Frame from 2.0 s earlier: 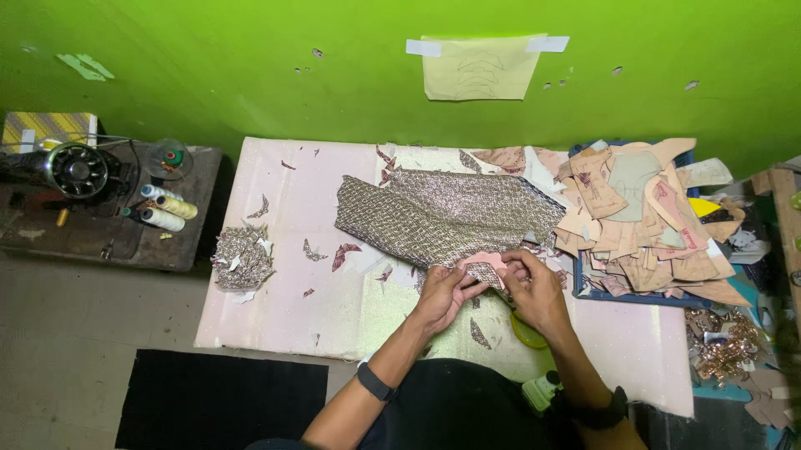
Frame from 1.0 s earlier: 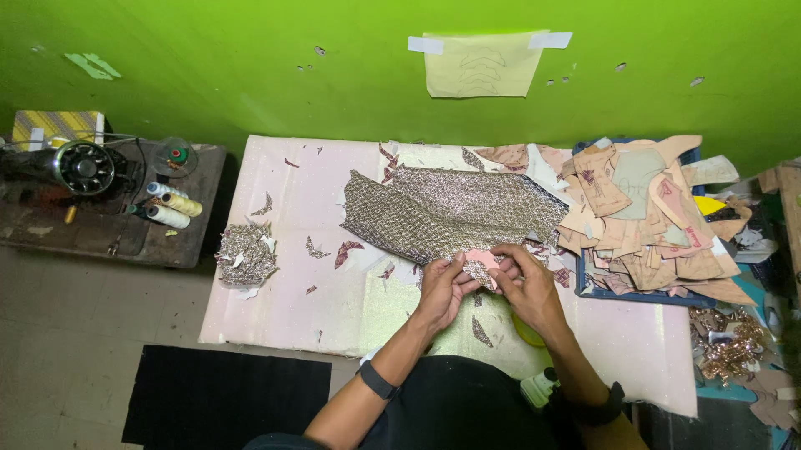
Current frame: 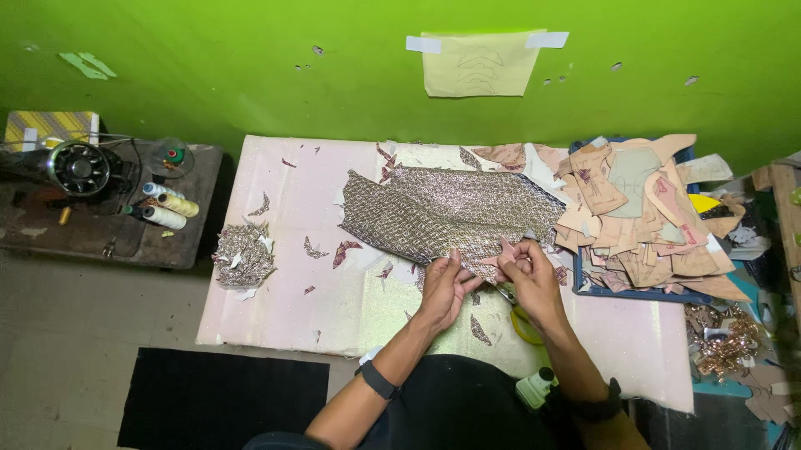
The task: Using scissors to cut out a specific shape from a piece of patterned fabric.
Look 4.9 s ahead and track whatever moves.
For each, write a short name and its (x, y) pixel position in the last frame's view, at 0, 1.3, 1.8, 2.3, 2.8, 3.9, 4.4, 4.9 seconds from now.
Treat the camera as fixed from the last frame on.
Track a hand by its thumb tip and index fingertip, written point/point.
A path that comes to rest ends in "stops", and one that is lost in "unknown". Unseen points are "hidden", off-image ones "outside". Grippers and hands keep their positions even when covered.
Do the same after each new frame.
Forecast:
pink paper template: (504, 260) (477, 263) (476, 264) (475, 264) (475, 266) (470, 273) (462, 274) (448, 279)
left hand: (453, 251)/(461, 268) (463, 253)/(471, 257) (461, 254)/(470, 255) (469, 263)/(464, 261) (470, 261)/(465, 263) (468, 269)/(458, 256) (459, 269)/(450, 260) (448, 272)/(436, 267)
right hand: (503, 259)/(506, 256) (492, 262)/(508, 253) (500, 265)/(502, 266) (496, 265)/(507, 271) (498, 264)/(502, 271) (491, 276)/(495, 283) (521, 287)/(527, 287) (536, 325)/(541, 312)

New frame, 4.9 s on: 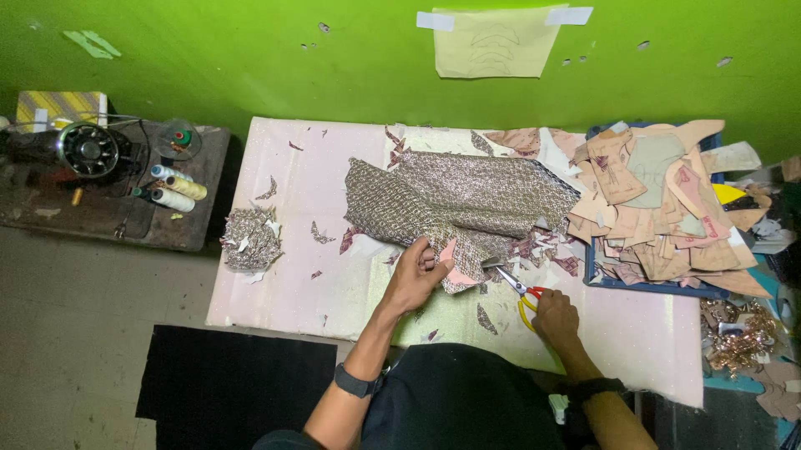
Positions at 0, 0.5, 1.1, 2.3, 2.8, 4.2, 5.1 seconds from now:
pink paper template: (453, 269) (439, 267) (432, 262) (428, 270) (430, 270) (429, 271) (436, 267)
large scissors with yellow and red handles: (524, 295) (523, 305) (540, 322) (483, 315) (484, 315) (487, 315) (486, 307)
left hand: (453, 262)/(441, 256) (436, 259)/(427, 254) (430, 255)/(424, 246) (428, 264)/(423, 251) (428, 264)/(421, 257) (424, 264)/(415, 256) (435, 262)/(424, 251)
right hand: (542, 312)/(548, 299) (527, 319)/(548, 314) (541, 344)/(544, 339) (496, 330)/(501, 333) (496, 335)/(497, 335) (495, 329)/(506, 333) (487, 324)/(500, 324)

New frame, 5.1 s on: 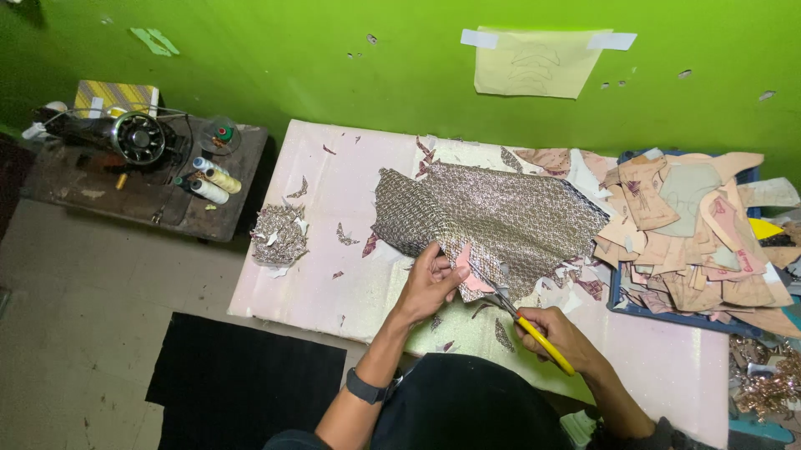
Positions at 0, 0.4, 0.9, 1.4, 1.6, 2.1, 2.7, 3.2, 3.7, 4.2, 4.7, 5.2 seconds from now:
pink paper template: (468, 275) (472, 271) (474, 268) (484, 263) (485, 261) (486, 258) (489, 260) (492, 262) (492, 264) (489, 264) (493, 269) (480, 289)
large scissors with yellow and red handles: (518, 319) (517, 311) (519, 311) (517, 304) (514, 302) (506, 303) (510, 308) (510, 306) (508, 305) (513, 306) (513, 305) (539, 310)
left hand: (467, 270)/(457, 258) (470, 267)/(461, 250) (474, 266)/(466, 246) (482, 262)/(469, 243) (485, 260)/(470, 244) (488, 259)/(472, 245) (488, 261)/(472, 243) (491, 264)/(472, 247) (492, 264)/(472, 234) (488, 266)/(464, 233) (493, 269)/(469, 235) (479, 285)/(467, 258)
right hand: (514, 338)/(526, 340) (516, 334)/(525, 334) (518, 323)/(524, 330) (524, 324)/(523, 327) (521, 322)/(517, 327) (513, 309)/(502, 326) (529, 307)/(493, 327) (522, 307)/(496, 325) (514, 307)/(497, 328) (528, 307)/(500, 331) (521, 307)/(504, 330) (564, 323)/(546, 340)

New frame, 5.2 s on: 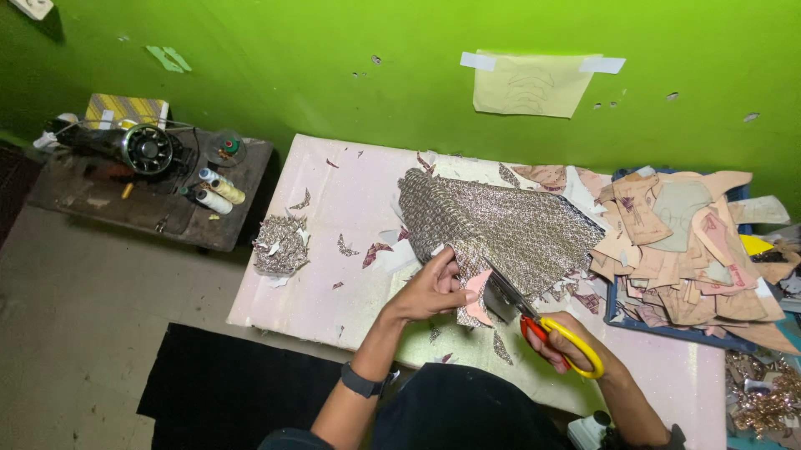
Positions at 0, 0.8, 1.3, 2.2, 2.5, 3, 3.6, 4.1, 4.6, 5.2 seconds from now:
gold patterned fabric sheet: (498, 234) (501, 242) (505, 247) (506, 247) (512, 250) (539, 268) stops
pink paper template: (476, 296) (462, 317) (461, 316) (456, 326) (461, 322) (424, 306) (552, 286) (666, 317) (732, 361) outside
large scissors with yellow and red handles: (533, 319) (537, 331) (541, 333) (536, 339) (534, 336) (571, 312) (614, 302) (787, 330) outside outside
left hand: (475, 292)/(463, 267) (462, 314)/(465, 287) (460, 317)/(471, 288) (455, 329)/(482, 299) (460, 324)/(490, 298) (425, 315)/(450, 279) (546, 285)/(519, 237) (655, 317)/(645, 286) (718, 357)/(706, 346) outside
right hand: (557, 331)/(540, 349) (554, 355)/(550, 357) (545, 353)/(550, 358) (548, 372)/(557, 360) (536, 345)/(544, 355) (564, 330)/(566, 334) (579, 323)/(596, 316) (689, 325)/(721, 320) (762, 364)/outside outside

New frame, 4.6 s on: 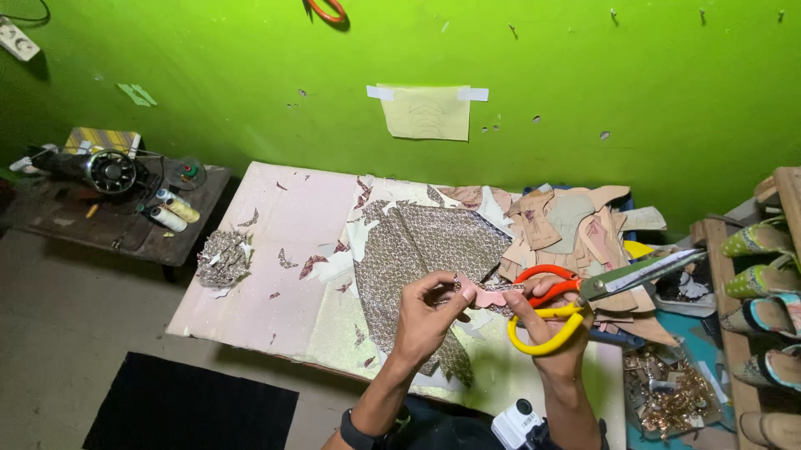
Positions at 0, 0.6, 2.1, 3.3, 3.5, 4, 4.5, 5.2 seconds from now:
pink paper template: (487, 296) (517, 265) (537, 220) (535, 242) (533, 240) (529, 242) (523, 237) (499, 215)
large scissors with yellow and red handles: (583, 295) (638, 260) (660, 225) (626, 219) (619, 218) (618, 219) (614, 220) (593, 221)
left hand: (471, 291)/(472, 286) (500, 262)/(499, 259) (515, 216)/(513, 204) (524, 255)/(533, 223) (525, 250)/(532, 217) (519, 241)/(515, 227) (521, 238)/(517, 234) (507, 220)/(508, 212)
right hand: (509, 298)/(535, 292) (545, 266)/(573, 257) (563, 218)/(595, 211) (549, 225)/(571, 217) (544, 230)/(566, 217) (538, 234)/(567, 219) (536, 230)/(565, 220) (530, 236)/(548, 226)

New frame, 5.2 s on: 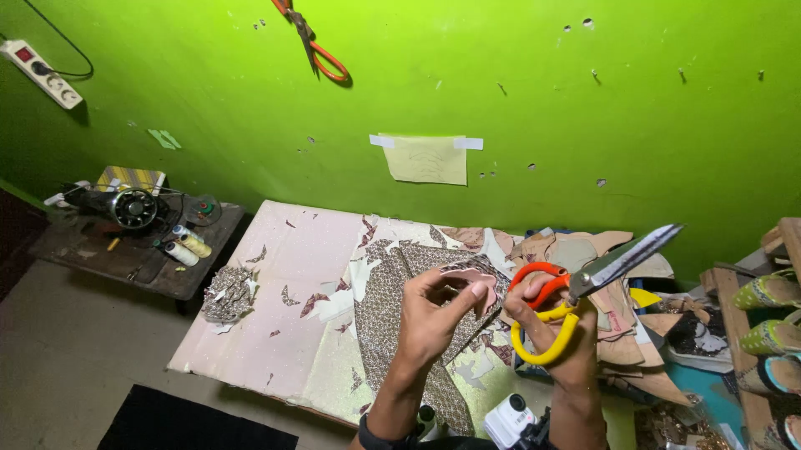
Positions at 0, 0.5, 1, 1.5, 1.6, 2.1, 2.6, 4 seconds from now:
pink paper template: (477, 283) (447, 267) (453, 268) (456, 269) (455, 269) (459, 270) (464, 274) (479, 278)
large scissors with yellow and red handles: (573, 291) (503, 340) (489, 342) (491, 342) (491, 342) (493, 341) (495, 341) (506, 338)
left hand: (484, 289)/(487, 279) (447, 271)/(446, 262) (453, 275)/(451, 266) (456, 277)/(454, 268) (455, 274)/(455, 267) (458, 276)/(456, 267) (463, 279)/(463, 272) (477, 283)/(479, 277)
right hand: (511, 303)/(529, 294) (500, 360)/(484, 349) (483, 361)/(476, 352) (492, 361)/(476, 354) (490, 362)/(478, 358) (491, 365)/(477, 354) (492, 363)/(477, 361) (501, 352)/(493, 369)

